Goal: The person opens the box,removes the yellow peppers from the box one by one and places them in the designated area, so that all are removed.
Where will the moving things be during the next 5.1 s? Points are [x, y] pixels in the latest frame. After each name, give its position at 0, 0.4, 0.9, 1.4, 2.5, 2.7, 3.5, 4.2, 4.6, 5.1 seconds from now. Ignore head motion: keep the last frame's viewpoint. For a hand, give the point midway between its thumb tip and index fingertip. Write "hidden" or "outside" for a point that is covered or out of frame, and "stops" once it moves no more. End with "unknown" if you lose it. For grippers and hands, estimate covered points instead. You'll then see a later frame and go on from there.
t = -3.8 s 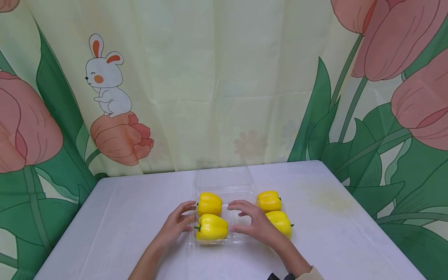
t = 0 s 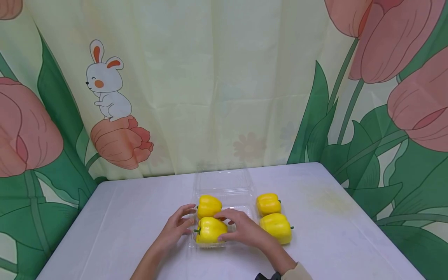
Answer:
right hand: [216, 230] [215, 229] [215, 230] [216, 230] [217, 230] [218, 229] [219, 226] [220, 223] [223, 221] [224, 222]

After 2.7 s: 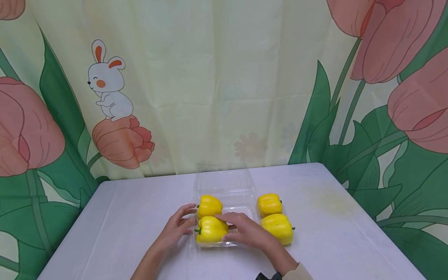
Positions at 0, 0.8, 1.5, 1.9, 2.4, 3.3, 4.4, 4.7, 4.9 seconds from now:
yellow bell pepper: [212, 230] [211, 228] [211, 225] [214, 224] [216, 223] [223, 218] [234, 213] stops
right hand: [219, 230] [220, 226] [221, 223] [224, 221] [225, 222] [232, 217] [242, 212] stops

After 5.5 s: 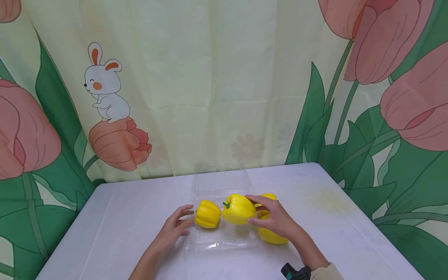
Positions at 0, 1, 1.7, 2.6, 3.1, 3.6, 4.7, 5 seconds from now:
yellow bell pepper: [239, 209] [247, 206] [251, 204] [255, 201] [258, 200] [261, 198] [268, 193] [271, 193]
right hand: [248, 208] [256, 206] [261, 204] [266, 201] [268, 200] [271, 198] [279, 194] [282, 193]

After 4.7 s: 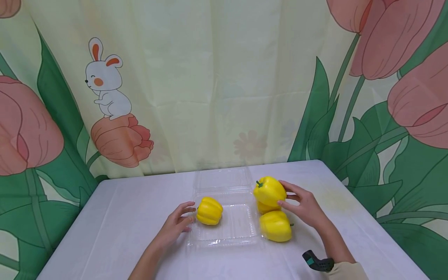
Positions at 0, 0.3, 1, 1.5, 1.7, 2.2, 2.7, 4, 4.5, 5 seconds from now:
yellow bell pepper: [270, 191] [273, 191] [277, 189] [280, 188] [281, 188] [285, 187] [288, 187] [292, 190] [293, 192] [293, 194]
right hand: [281, 192] [284, 191] [288, 190] [291, 189] [293, 188] [296, 188] [300, 187] [303, 189] [302, 191] [303, 194]

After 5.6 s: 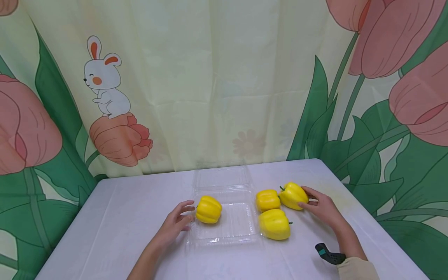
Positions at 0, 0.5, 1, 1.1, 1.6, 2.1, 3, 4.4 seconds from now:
right hand: [302, 197] [303, 195] [306, 193] [306, 192] [306, 191] [303, 190] [300, 189] [280, 187]

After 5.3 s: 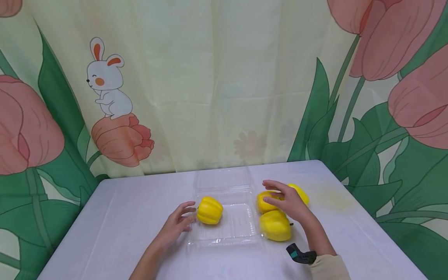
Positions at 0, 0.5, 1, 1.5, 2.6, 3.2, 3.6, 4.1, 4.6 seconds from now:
right hand: [266, 191] [260, 192] [254, 194] [250, 195] [243, 198] [239, 199] [236, 201] [233, 202] [230, 203]

